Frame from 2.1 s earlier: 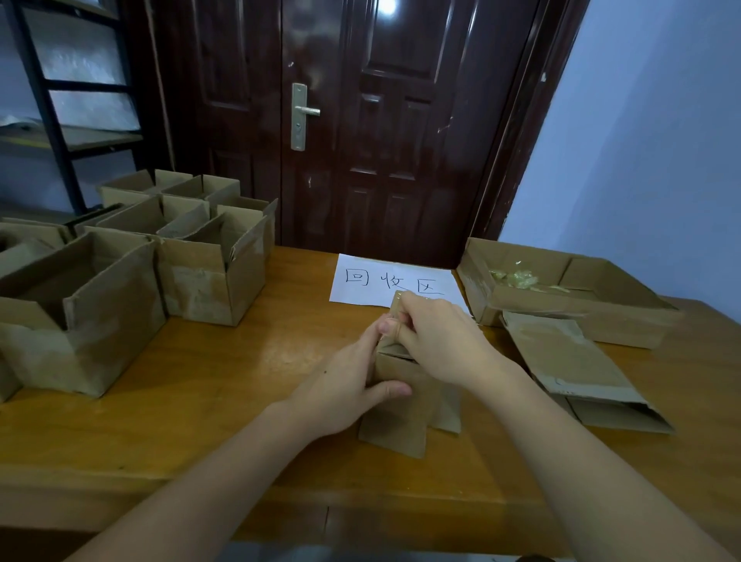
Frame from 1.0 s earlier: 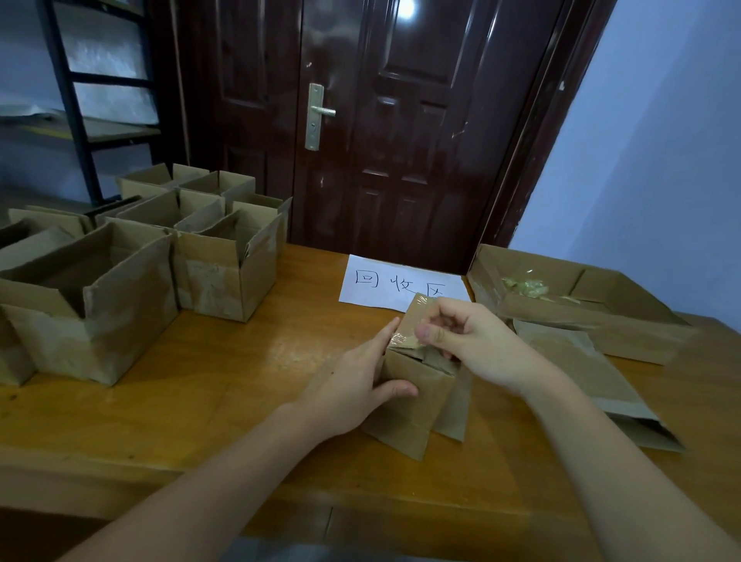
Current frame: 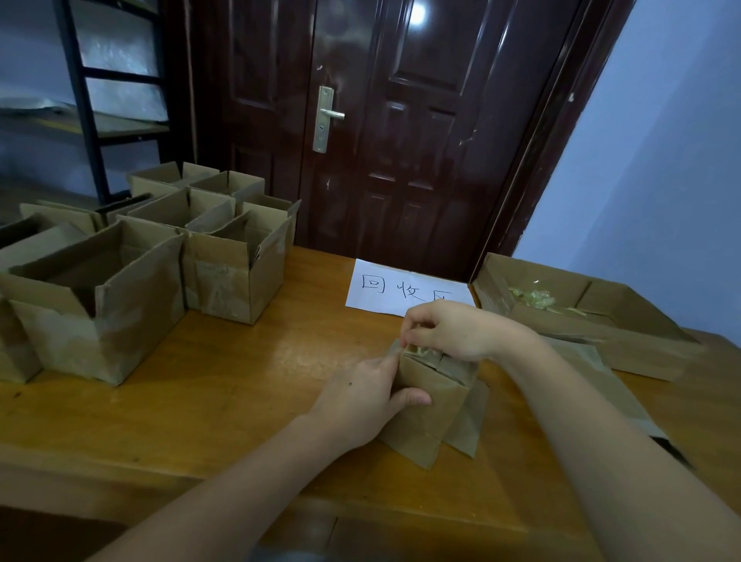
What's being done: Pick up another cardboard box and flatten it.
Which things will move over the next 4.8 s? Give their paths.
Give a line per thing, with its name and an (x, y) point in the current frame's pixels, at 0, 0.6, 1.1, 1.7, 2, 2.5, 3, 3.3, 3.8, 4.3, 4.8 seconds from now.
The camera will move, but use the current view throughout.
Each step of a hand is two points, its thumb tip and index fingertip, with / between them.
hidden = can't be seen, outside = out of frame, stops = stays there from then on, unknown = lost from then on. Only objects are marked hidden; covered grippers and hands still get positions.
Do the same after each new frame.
small brown cardboard box: (435, 386) (435, 383) (435, 385) (438, 381) (441, 377) (450, 376) (448, 373) stops
strip of clear yellowish packing tape: (419, 350) (422, 348) (426, 350) (435, 353) (442, 352) (450, 347) (464, 334) (464, 330) (465, 331) (470, 328) (461, 333)
left hand: (431, 389)/(411, 360) (434, 388)/(419, 346) (432, 387)/(418, 356) (429, 385)/(412, 353) (430, 383)/(416, 345) (468, 402)/(437, 329) (429, 390)/(429, 321) (435, 391)/(405, 309) (437, 391)/(407, 330) stops
right hand: (407, 332)/(402, 344) (420, 332)/(412, 339) (425, 338)/(418, 345) (449, 347)/(447, 359) (451, 347)/(444, 344) (437, 357)/(445, 350) (454, 339)/(457, 314) (457, 326)/(470, 289) (468, 327)/(476, 336) (482, 326)/(473, 323) (453, 331)/(466, 345)

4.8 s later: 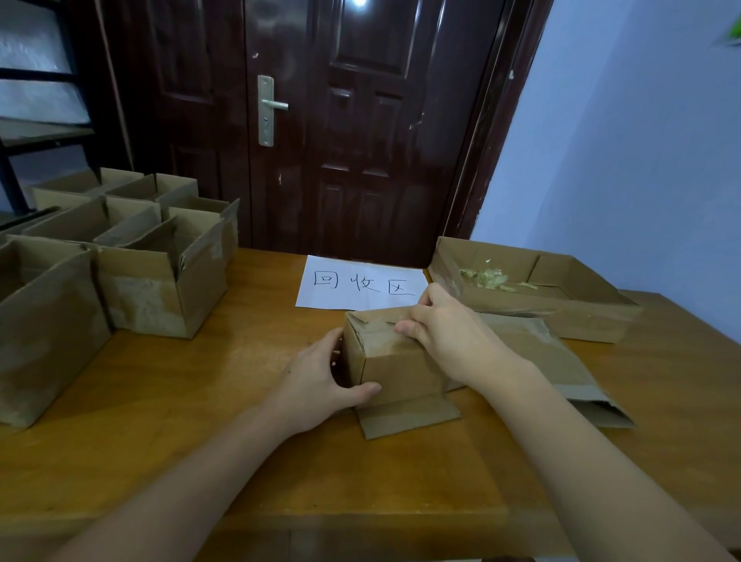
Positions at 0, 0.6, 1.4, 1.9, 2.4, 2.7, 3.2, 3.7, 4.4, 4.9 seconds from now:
strip of clear yellowish packing tape: (405, 323) (420, 320) (435, 317) (428, 318) (426, 323) (429, 325) (430, 322) (424, 320) (424, 315) (432, 317)
right hand: (396, 323)/(412, 334) (432, 314)/(427, 316) (426, 317)/(432, 305) (433, 316)/(426, 316) (442, 326)/(433, 324) (440, 320)/(436, 328) (433, 314)/(442, 326) (423, 314)/(442, 325) (427, 303)/(441, 327) (445, 309)/(447, 299)

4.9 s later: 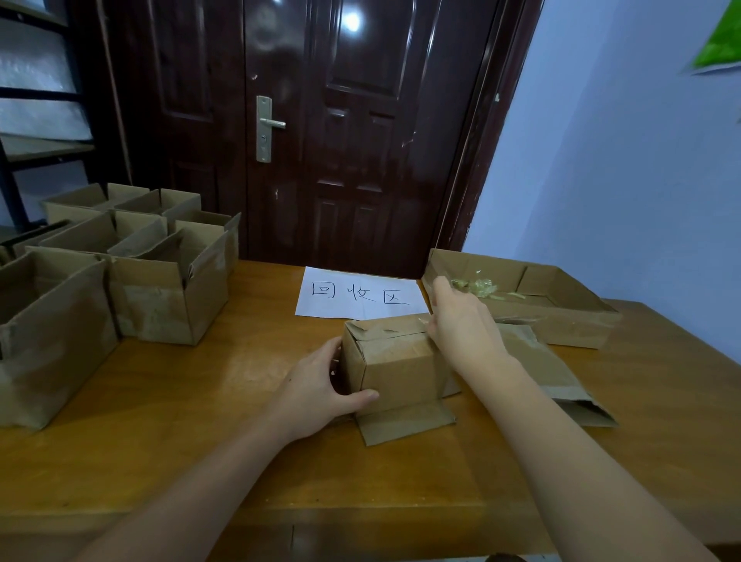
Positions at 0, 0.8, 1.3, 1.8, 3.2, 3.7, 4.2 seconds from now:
right hand: (437, 314)/(439, 305) (430, 319)/(423, 325) (419, 328)/(431, 305) (438, 312)/(442, 310) (432, 314)/(428, 319) (430, 330)/(430, 332) (449, 313)/(446, 327)

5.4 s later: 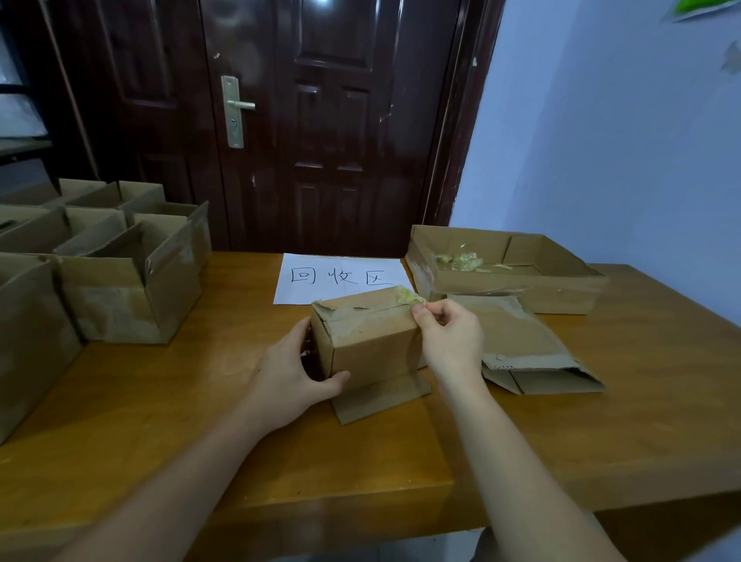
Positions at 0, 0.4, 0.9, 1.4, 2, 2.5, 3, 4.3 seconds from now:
small brown cardboard box: (368, 342) (369, 342) (375, 342) (354, 348) (346, 345) (343, 343) (344, 346) (341, 352)
strip of clear yellowish packing tape: (409, 298) (411, 291) (420, 285) (414, 313) (391, 324) (388, 330) (401, 315) (396, 332)
left hand: (349, 374)/(327, 313) (352, 378)/(324, 320) (348, 371)/(320, 299) (371, 378)/(312, 293) (391, 368)/(343, 318) (379, 375)/(341, 320) (371, 379)/(337, 318) (351, 393)/(333, 323)
right hand: (419, 302)/(417, 311) (427, 292)/(427, 301) (436, 293)/(432, 298) (412, 324)/(412, 304) (392, 362)/(383, 319) (398, 338)/(385, 333) (398, 318)/(406, 320) (396, 339)/(386, 331)

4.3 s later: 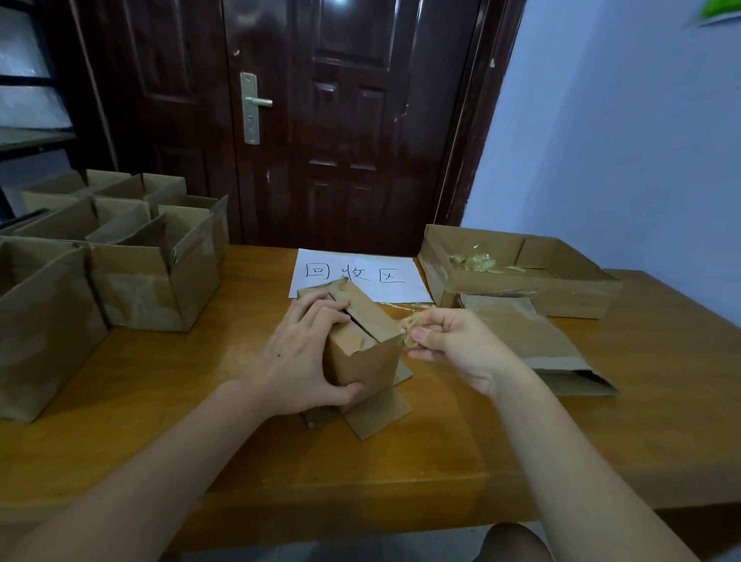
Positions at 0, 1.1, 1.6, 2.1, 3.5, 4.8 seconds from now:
strip of clear yellowish packing tape: (411, 328) (399, 335) (407, 328) (404, 327) (463, 267) (475, 260)
right hand: (411, 335)/(401, 327) (408, 327)/(395, 322) (406, 337)/(411, 323) (405, 343)/(407, 331) (480, 274)/(466, 274) (491, 268)/(478, 260)

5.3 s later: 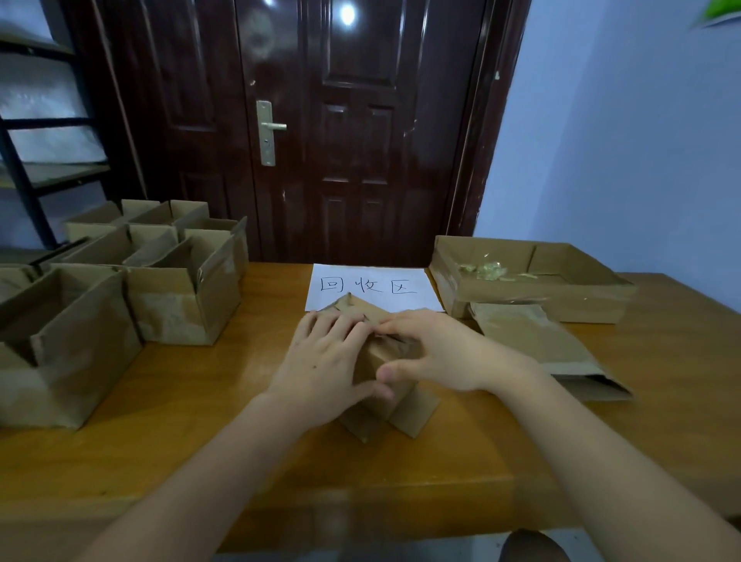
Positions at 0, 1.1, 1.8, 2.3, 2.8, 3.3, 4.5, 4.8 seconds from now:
small brown cardboard box: (373, 357) (360, 358) (361, 346) stops
left hand: (398, 380)/(371, 330) (338, 379)/(347, 363) (347, 348)/(346, 317) (352, 347)/(359, 331) (352, 354)/(331, 316) (339, 357)/(328, 308) (353, 350)/(324, 305) (357, 340)/(302, 282)
right hand: (374, 369)/(367, 330) (378, 381)/(377, 340) (350, 333)/(360, 288) (350, 337)/(362, 297) (352, 339)/(359, 307) (352, 341)/(351, 331) (390, 341)/(417, 303) (396, 350)/(442, 325)

